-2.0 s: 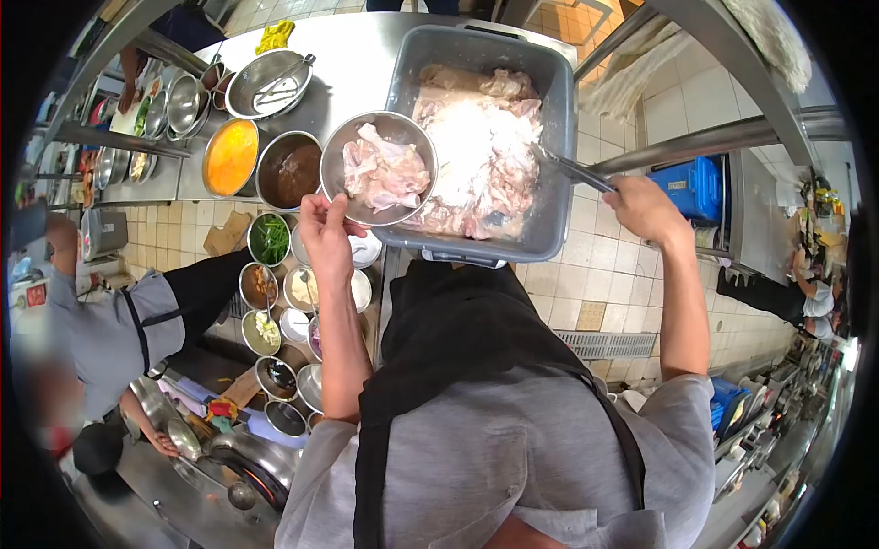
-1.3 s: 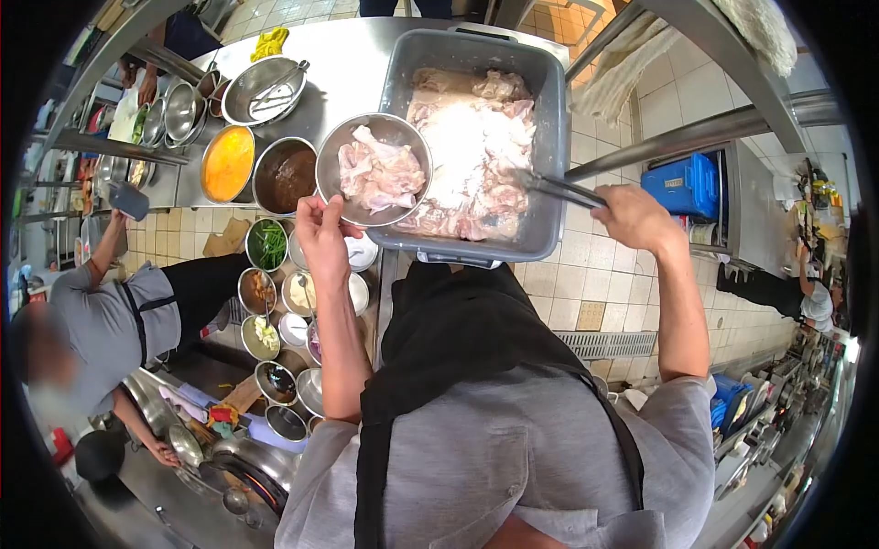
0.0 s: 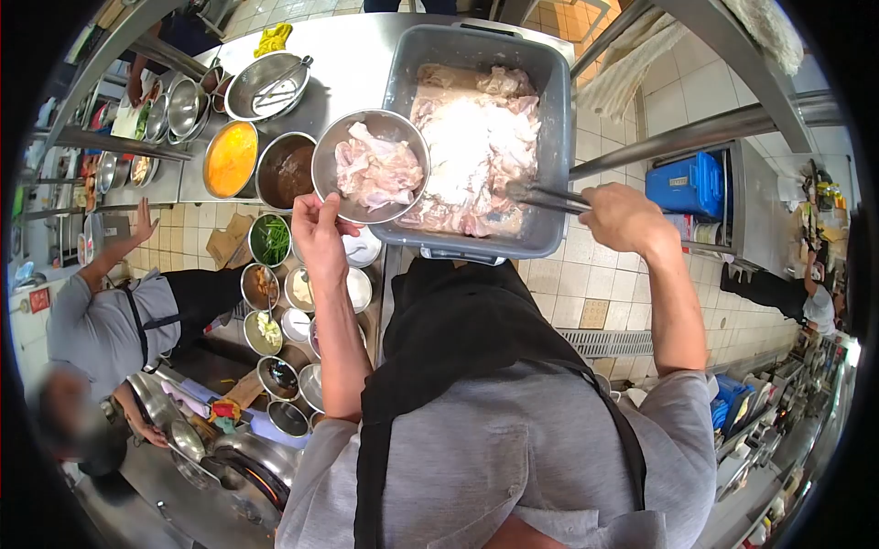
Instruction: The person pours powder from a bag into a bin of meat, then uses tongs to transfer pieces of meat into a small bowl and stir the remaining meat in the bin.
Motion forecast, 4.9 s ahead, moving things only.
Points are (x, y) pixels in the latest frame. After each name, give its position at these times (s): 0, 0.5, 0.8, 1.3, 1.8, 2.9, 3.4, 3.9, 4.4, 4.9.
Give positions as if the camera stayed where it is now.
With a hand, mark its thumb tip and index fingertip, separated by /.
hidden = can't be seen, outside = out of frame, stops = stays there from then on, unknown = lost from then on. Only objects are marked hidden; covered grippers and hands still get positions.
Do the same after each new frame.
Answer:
small steel bowl: (371, 167) (372, 166) (373, 165) (369, 168) (371, 166) (407, 169) (288, 134) hidden hidden hidden
metal tongs: (552, 199) (567, 205) (563, 198) (569, 197) (582, 187) (550, 161) (567, 164) (555, 185) (575, 192) (518, 197)
piece of raw chicken: hidden hidden hidden (503, 191) (499, 161) (406, 163) (273, 119) hidden hidden hidden
left hand: (333, 194)/(327, 206) (335, 194)/(330, 204) (335, 192)/(330, 202) (331, 195)/(328, 207) (334, 190)/(331, 202) (367, 188)/(360, 195) (203, 171)/(197, 176) unknown
right hand: (584, 223)/(592, 212) (605, 219)/(606, 209) (598, 220)/(605, 209) (620, 217)/(612, 204) (638, 220)/(621, 208) (618, 214)/(612, 176) (620, 215)/(620, 187) (602, 233)/(602, 207) (619, 215)/(622, 193) (561, 212)/(554, 203)

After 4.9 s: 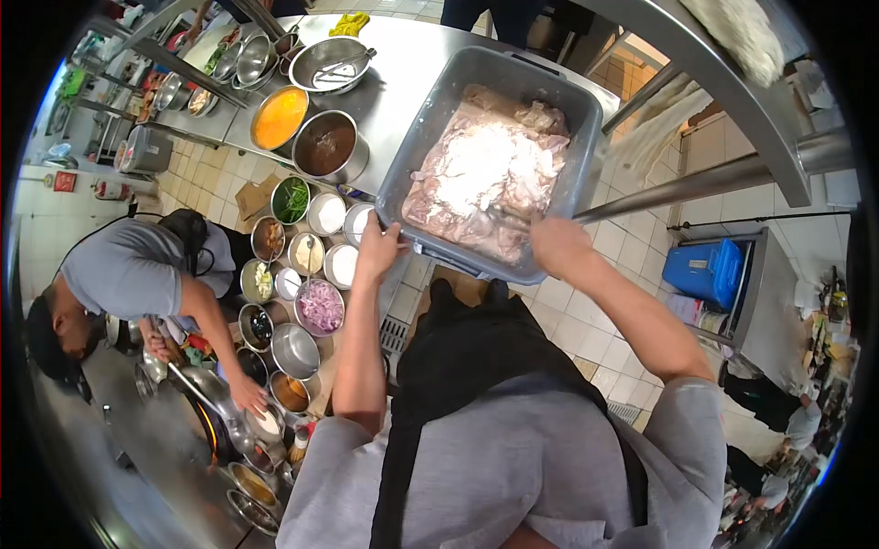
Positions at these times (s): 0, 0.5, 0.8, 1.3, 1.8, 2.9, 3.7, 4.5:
metal tongs: (514, 220) (492, 173) (540, 214) (500, 190) (471, 177) (552, 124) (513, 127) (492, 167)
right hand: (550, 244)/(548, 235) (516, 197)/(519, 194) (571, 235)/(572, 231) (532, 214)/(532, 210) (502, 197)/(502, 190) (561, 144)/(565, 145) (530, 147)/(536, 148) (503, 193)/(516, 174)

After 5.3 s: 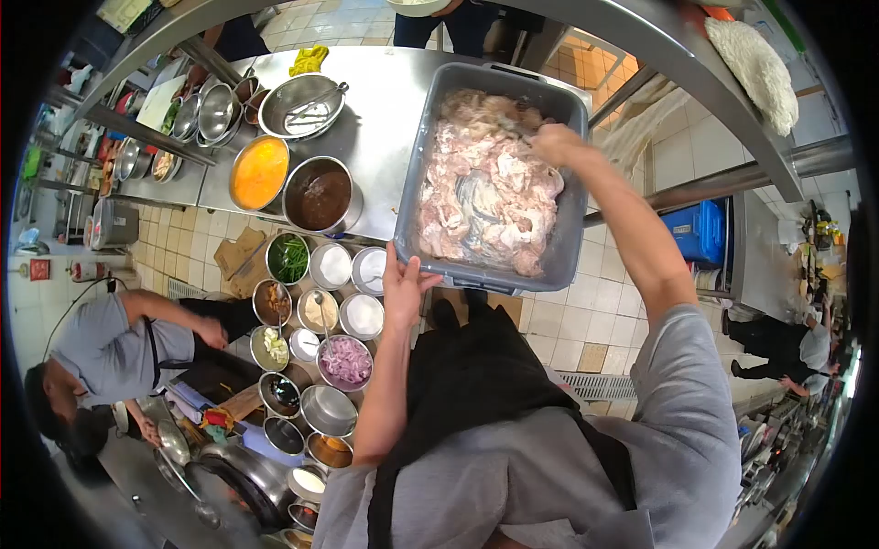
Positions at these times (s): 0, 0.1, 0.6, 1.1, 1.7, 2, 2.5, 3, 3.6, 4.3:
metal tongs: (522, 135) (493, 165) (497, 102) (519, 235) (481, 165) (541, 161) (550, 207) (555, 255) (512, 200) (524, 173)
gray plastic bin of meat: (492, 177) (493, 176) (491, 176) (488, 174) (490, 176) (491, 177) (497, 182) (502, 184) (515, 186) (512, 176)
left hand: (415, 258)/(394, 241) (414, 258)/(394, 240) (414, 255)/(392, 240) (414, 254)/(398, 235) (418, 257)/(397, 239) (409, 252)/(397, 240) (411, 248)/(398, 228) (415, 254)/(413, 249) (445, 267)/(438, 263) (400, 203)/(399, 205)
right hand: (538, 155)/(542, 156) (521, 184)/(525, 183) (516, 116)/(525, 114) (557, 238)/(562, 237) (507, 184)/(506, 176) (568, 184)/(567, 181) (563, 227)/(565, 224) (576, 272)/(581, 265) (521, 231)/(520, 229) (544, 200)/(544, 198)

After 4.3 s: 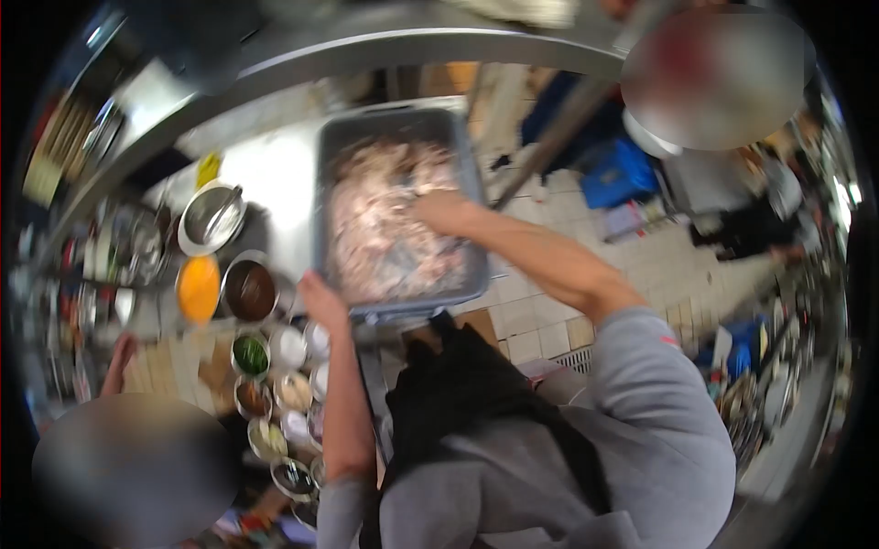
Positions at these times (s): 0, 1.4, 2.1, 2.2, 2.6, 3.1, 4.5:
metal tongs: (408, 200) (374, 212) (442, 214) (405, 193) (408, 264) (366, 237) (421, 185)
gray plastic bin of meat: (398, 209) (385, 215) stops
right hand: (436, 216)/(437, 214) (391, 220)/(405, 217) (465, 216)/(467, 213) (432, 207)/(435, 205) (444, 263)/(451, 257) (398, 246)/(403, 243) (440, 203)/(445, 202)

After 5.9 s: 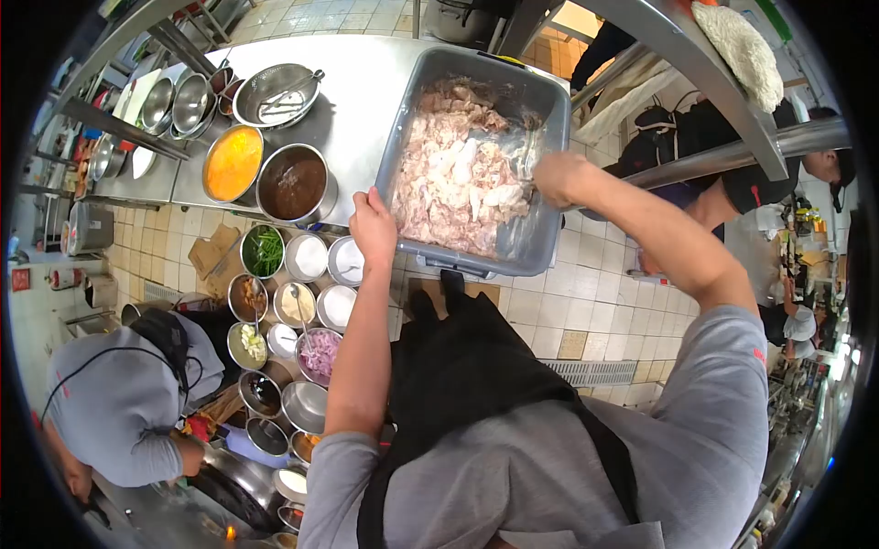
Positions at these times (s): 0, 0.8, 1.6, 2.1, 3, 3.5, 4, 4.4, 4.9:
metal tongs: (526, 178) (461, 141) (523, 221) (512, 112) (526, 236) (444, 211) (555, 194) (487, 215) (532, 195)
right hand: (558, 190)/(557, 186) (477, 158)/(482, 154) (548, 238)/(547, 234) (534, 123)/(535, 121) (574, 240)/(557, 229) (479, 223)/(476, 220) (583, 210)/(583, 207) (517, 232)/(516, 224) (554, 213)/(555, 211)

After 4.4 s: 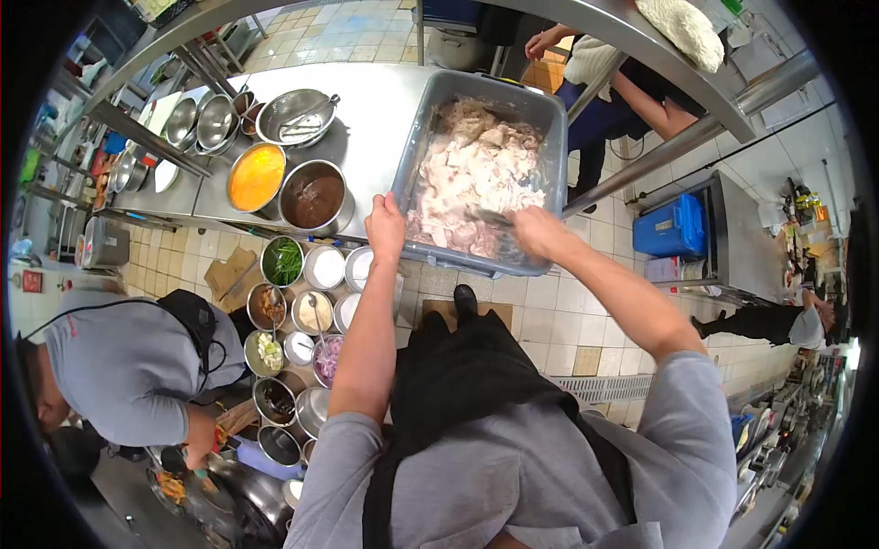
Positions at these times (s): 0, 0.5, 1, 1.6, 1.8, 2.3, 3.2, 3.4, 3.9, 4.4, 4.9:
metal tongs: (492, 217) (533, 198) (507, 205) (519, 144) (491, 169) (501, 113) (550, 166) (542, 142) (515, 226) (518, 159) (508, 256)
right hand: (520, 230)/(519, 224) (554, 212)/(555, 211) (530, 228)/(536, 223) (535, 152)/(535, 150) (519, 184)/(520, 183) (522, 119)/(526, 116) (581, 164)/(580, 161) (571, 144)/(568, 139) (543, 233)/(548, 229) (533, 176)/(536, 174) (534, 265)/(536, 261)

